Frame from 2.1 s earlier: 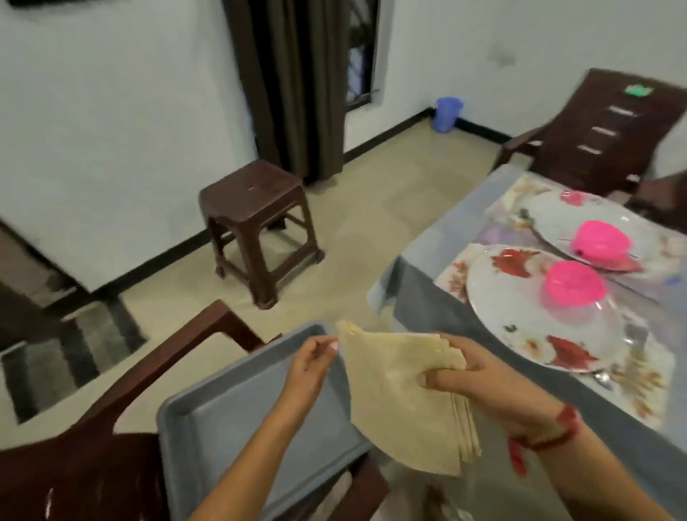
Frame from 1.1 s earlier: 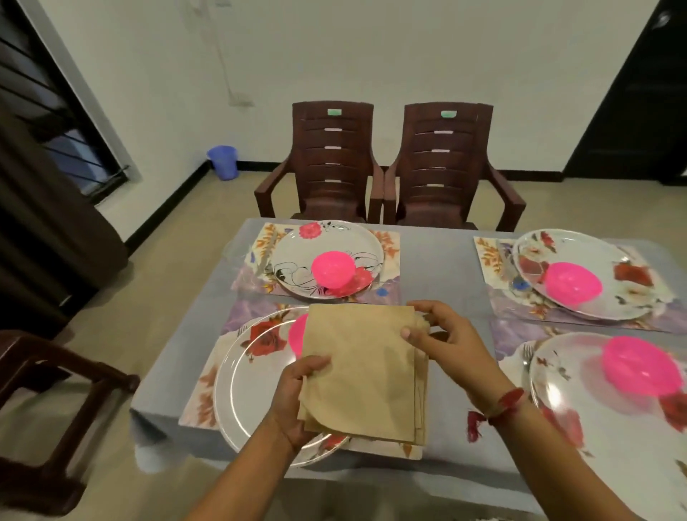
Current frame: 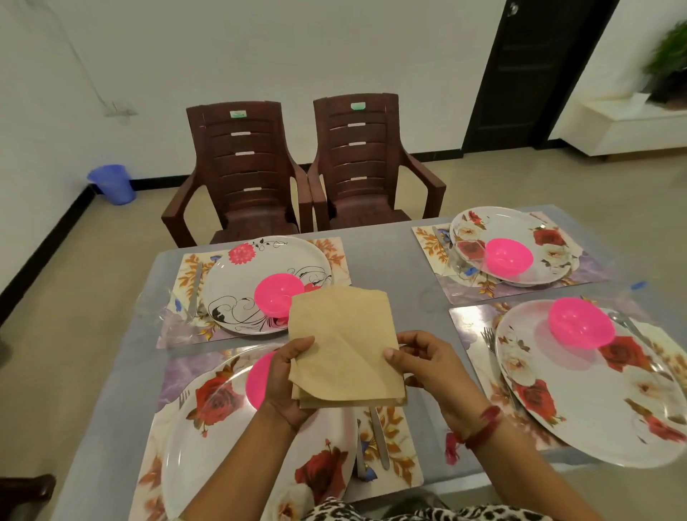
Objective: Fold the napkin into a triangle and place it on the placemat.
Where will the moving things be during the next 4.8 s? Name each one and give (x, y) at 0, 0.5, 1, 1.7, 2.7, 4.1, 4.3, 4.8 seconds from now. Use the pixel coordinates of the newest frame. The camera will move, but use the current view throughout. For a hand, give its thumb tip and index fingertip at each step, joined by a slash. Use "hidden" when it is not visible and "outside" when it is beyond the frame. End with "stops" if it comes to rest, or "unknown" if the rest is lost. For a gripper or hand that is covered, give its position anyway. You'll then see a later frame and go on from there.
stack of beige napkins: (343, 347) (337, 361) (318, 374) (314, 385) (342, 367) (307, 363) (311, 363) (353, 370)
beige napkin: hidden hidden (337, 354) (329, 361) (442, 362) (420, 375) (419, 373) (420, 382)
left hand: (326, 353)/(340, 329) (315, 373)/(336, 345) (319, 363)/(341, 342) (278, 330)/(339, 331) (320, 348)/(343, 340) (280, 360)/(304, 341) (284, 360)/(307, 342) (330, 369)/(359, 355)
right hand: (386, 352)/(387, 339) (374, 322)/(384, 313) (356, 345)/(358, 328) (324, 364)/(332, 348) (443, 363)/(439, 352) (400, 370)/(398, 342) (400, 367)/(399, 339) (407, 349)/(392, 349)

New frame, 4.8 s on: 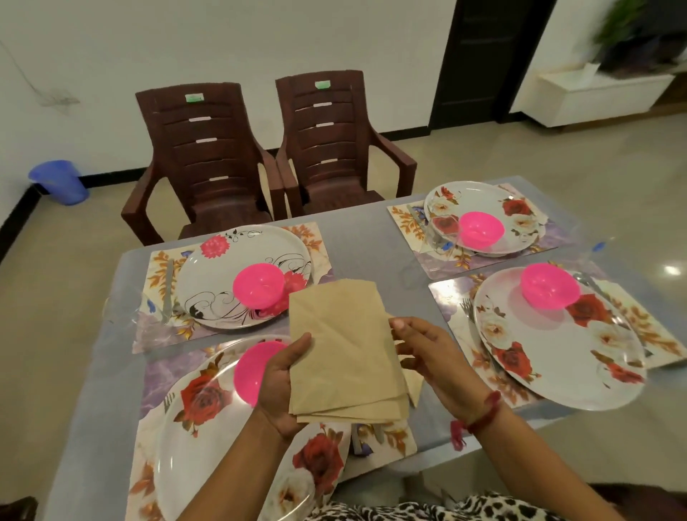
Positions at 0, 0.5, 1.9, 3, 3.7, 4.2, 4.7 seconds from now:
stack of beige napkins: (343, 352) (442, 333) (567, 325) outside outside outside outside
beige napkin: hidden hidden (552, 312) (675, 239) (598, 273) (609, 270) (600, 263)
left hand: (321, 353)/(347, 337) (437, 326)/(443, 319) (530, 262)/(566, 269) outside/(682, 239) outside/(657, 237) outside/(656, 233) outside
right hand: (393, 326)/(379, 327) (479, 290)/(485, 284) (565, 293)/(567, 277) outside (607, 251)/(598, 247) (632, 259)/(586, 250) outside/(680, 239)

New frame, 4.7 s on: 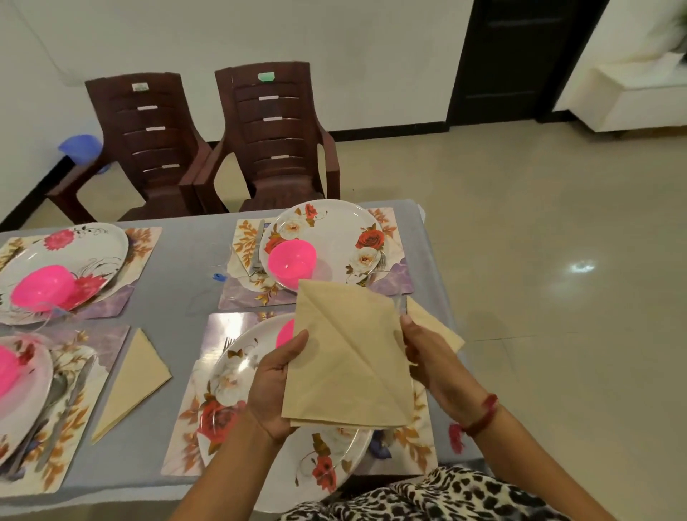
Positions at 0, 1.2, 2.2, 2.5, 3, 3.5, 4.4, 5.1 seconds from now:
stack of beige napkins: (349, 354) (566, 311) (632, 199) (572, 154) (520, 119) (483, 90) (367, 113) (357, 156)
left hand: (315, 352)/(345, 334) (580, 300)/(575, 296) (652, 186)/(634, 190) (564, 147)/(573, 149) (508, 118)/(517, 114) (476, 87)/(475, 91) (362, 114)/(359, 106) (342, 156)/(326, 155)
right hand: (401, 311)/(383, 329) (603, 274)/(612, 261) (657, 238)/(646, 218) (609, 174)/(588, 165) (542, 135)/(532, 126) (502, 76)/(505, 63) (370, 108)/(349, 111) (360, 117)/(350, 129)

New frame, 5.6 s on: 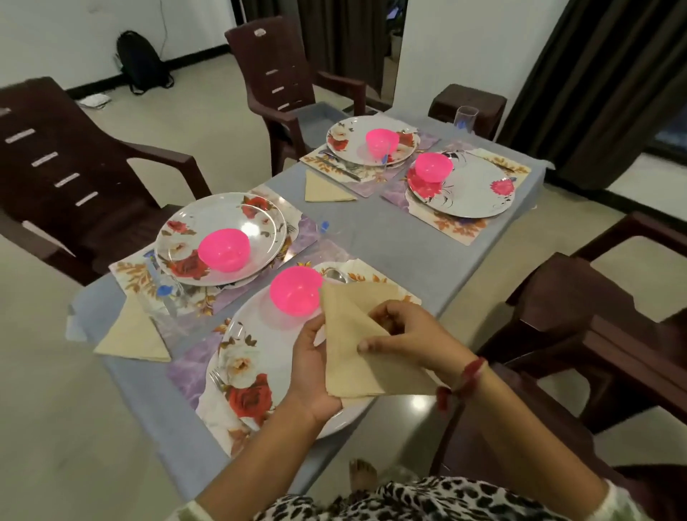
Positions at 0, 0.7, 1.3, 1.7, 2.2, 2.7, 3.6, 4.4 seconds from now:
beige napkin: (365, 346) (413, 269) (365, 210) (364, 256) (366, 250) (367, 248) stops
beige napkin: hidden (348, 319) (335, 272) (333, 279) (355, 266) (400, 231) (451, 173) (480, 152)
left hand: (342, 315)/(376, 317) (330, 304)/(352, 301) (342, 243)/(334, 251) (340, 244)/(329, 259) (365, 237)/(357, 244) (406, 196)/(409, 198) (449, 128)/(436, 139) (483, 99)/(466, 111)
right hand: (354, 343)/(366, 327) (408, 265)/(411, 266) (381, 214)/(370, 201) (354, 236)/(346, 224) (364, 224)/(353, 224) (430, 215)/(407, 216) (494, 134)/(482, 145) (503, 120)/(489, 123)

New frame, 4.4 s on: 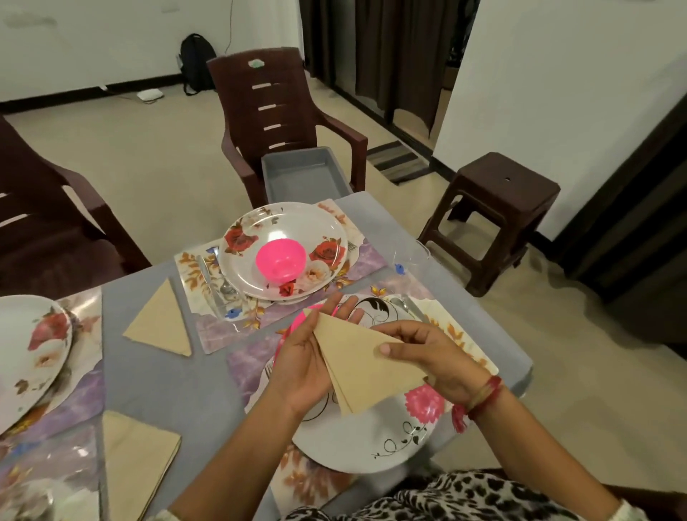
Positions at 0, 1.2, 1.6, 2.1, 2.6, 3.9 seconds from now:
beige napkin: (363, 363) (423, 287) (430, 279) (433, 288) (439, 285) (439, 285)
floral placemat: (360, 381) (360, 381) (360, 381) (360, 381) (360, 381) (350, 396)
left hand: (332, 312)/(348, 292) (388, 290)/(379, 285) (365, 298)/(375, 289) (365, 299)/(358, 293) (304, 330)/(304, 319) (226, 442)/(230, 433)
right hand: (379, 353)/(368, 335) (430, 276)/(424, 271) (430, 280)/(415, 265) (447, 267)/(436, 269) (477, 319)/(467, 315) (463, 355)/(456, 349)

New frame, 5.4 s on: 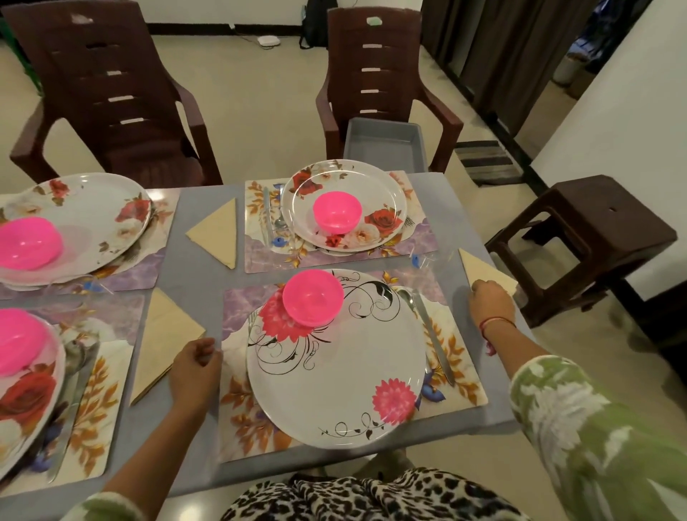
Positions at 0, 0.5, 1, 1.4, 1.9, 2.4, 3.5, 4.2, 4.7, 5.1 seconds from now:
beige napkin: (485, 276) (484, 276) (465, 285) (470, 297) stops
metal fork: hidden hidden hidden hidden hidden (248, 325) (237, 351) stops
left hand: (217, 347)/(210, 341) (218, 349)/(212, 340) (218, 351)/(214, 342) (229, 349)/(222, 337) (228, 340)/(232, 334) (250, 321)/(249, 316) (247, 351)/(241, 333) (237, 357)/(229, 338) (241, 353)/(234, 341) (238, 355)/(234, 342)
right hand: (480, 293)/(478, 294) (480, 291)/(480, 295) (453, 296)/(458, 306) (428, 338)/(428, 337) (420, 359)/(426, 354) (420, 357)/(425, 353) (410, 297)/(413, 301) (432, 311)/(435, 307) (441, 338)/(441, 344) (444, 311)/(457, 297)

